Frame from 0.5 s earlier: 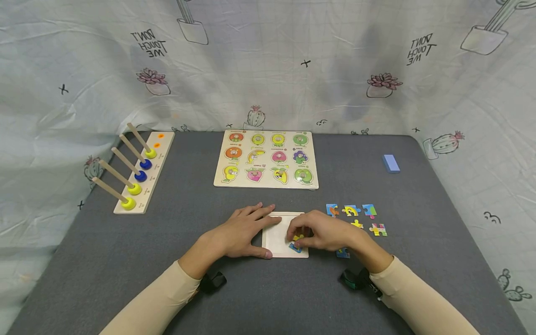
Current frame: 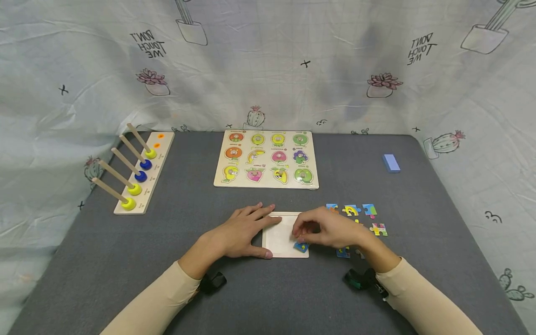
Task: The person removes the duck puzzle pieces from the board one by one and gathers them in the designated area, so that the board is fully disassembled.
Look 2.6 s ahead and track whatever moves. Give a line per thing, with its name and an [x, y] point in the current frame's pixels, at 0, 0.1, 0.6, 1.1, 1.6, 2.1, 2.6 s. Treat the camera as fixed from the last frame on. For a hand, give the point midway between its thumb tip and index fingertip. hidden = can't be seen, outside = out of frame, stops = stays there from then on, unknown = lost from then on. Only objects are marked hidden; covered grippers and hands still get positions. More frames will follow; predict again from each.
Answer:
blue and yellow corner jigsaw piece: [301, 245] [305, 244] [328, 237] [351, 241] [373, 245] [389, 251] [392, 253]
right hand: [295, 242] [299, 240] [322, 233] [344, 233] [365, 236] [378, 242] [381, 245]

